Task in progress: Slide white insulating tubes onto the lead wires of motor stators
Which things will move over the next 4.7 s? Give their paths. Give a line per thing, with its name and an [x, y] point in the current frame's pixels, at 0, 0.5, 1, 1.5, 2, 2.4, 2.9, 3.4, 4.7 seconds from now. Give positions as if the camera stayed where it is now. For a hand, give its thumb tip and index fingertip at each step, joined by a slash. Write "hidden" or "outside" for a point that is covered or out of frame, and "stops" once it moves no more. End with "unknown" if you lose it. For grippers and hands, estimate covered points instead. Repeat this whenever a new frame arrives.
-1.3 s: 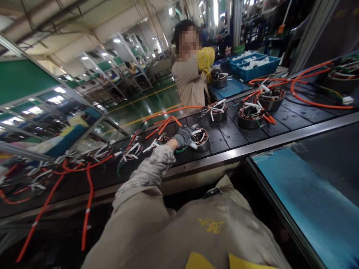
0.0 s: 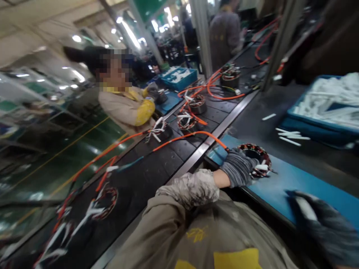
copper-wound stator with orange cable: [254, 162] [270, 165] [265, 163] [265, 166] [265, 166] [265, 164] [265, 164] [267, 163] [269, 164]
left hand: [255, 183]/[255, 164] [276, 164]/[278, 157] [269, 163]/[265, 156] [268, 170]/[271, 166] [269, 170]/[269, 166] [270, 170]/[270, 165] [269, 169]/[272, 166] [271, 167]/[273, 165] [271, 159]/[269, 159]

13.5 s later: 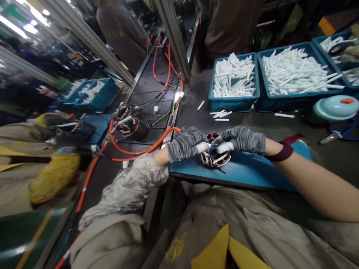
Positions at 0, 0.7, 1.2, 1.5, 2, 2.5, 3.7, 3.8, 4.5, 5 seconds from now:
copper-wound stator with orange cable: [214, 151] [218, 154] [219, 153] [219, 153] [212, 147] [210, 145] stops
white insulating tube: hidden hidden hidden hidden hidden [220, 119] [234, 143] [234, 143] [230, 141] [232, 139]
left hand: [207, 146]/[206, 144] [214, 149]/[213, 150] [220, 153]/[214, 146] [213, 150]/[215, 133] [196, 164]/[200, 150] [203, 160]/[204, 149] [212, 158]/[217, 147] [211, 157]/[217, 147] [213, 158]/[219, 147] [216, 158]/[219, 151]
right hand: [216, 152]/[211, 146] [213, 153]/[218, 152] [229, 148]/[228, 146] [230, 167]/[229, 160] [228, 118]/[224, 113] [226, 121]/[227, 121] [231, 146]/[229, 144] [228, 141]/[235, 153] [228, 129]/[224, 132] [246, 125]/[244, 115]

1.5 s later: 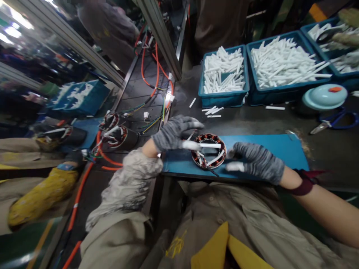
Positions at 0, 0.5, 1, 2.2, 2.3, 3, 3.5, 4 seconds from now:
copper-wound stator with orange cable: [209, 151] [203, 144] stops
white insulating tube: hidden hidden [213, 115] [225, 139] [225, 139] [221, 137] stops
white insulating tube: hidden hidden hidden hidden hidden hidden [236, 114] [236, 146]
left hand: [204, 148]/[206, 130] [189, 163]/[192, 148] [197, 158]/[197, 147] [205, 155]/[210, 144] [204, 155]/[210, 145] [205, 156]/[212, 145] [208, 156]/[211, 148] [207, 157]/[211, 149]
right hand: [222, 164]/[222, 156] [220, 114]/[217, 109] [218, 117]/[220, 117] [222, 142]/[221, 141] [219, 137]/[227, 149] [219, 125]/[217, 128] [236, 120]/[235, 110] [237, 146]/[236, 141]

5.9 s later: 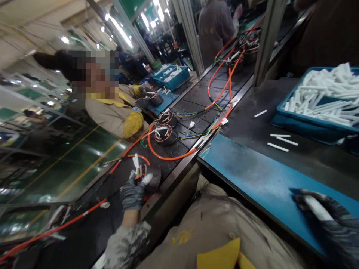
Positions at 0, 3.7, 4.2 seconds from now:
copper-wound stator with orange cable: [145, 178] [133, 176] [133, 176]
right hand: [303, 202]/[299, 194] [300, 201]/[295, 195] [296, 198]/[292, 193]

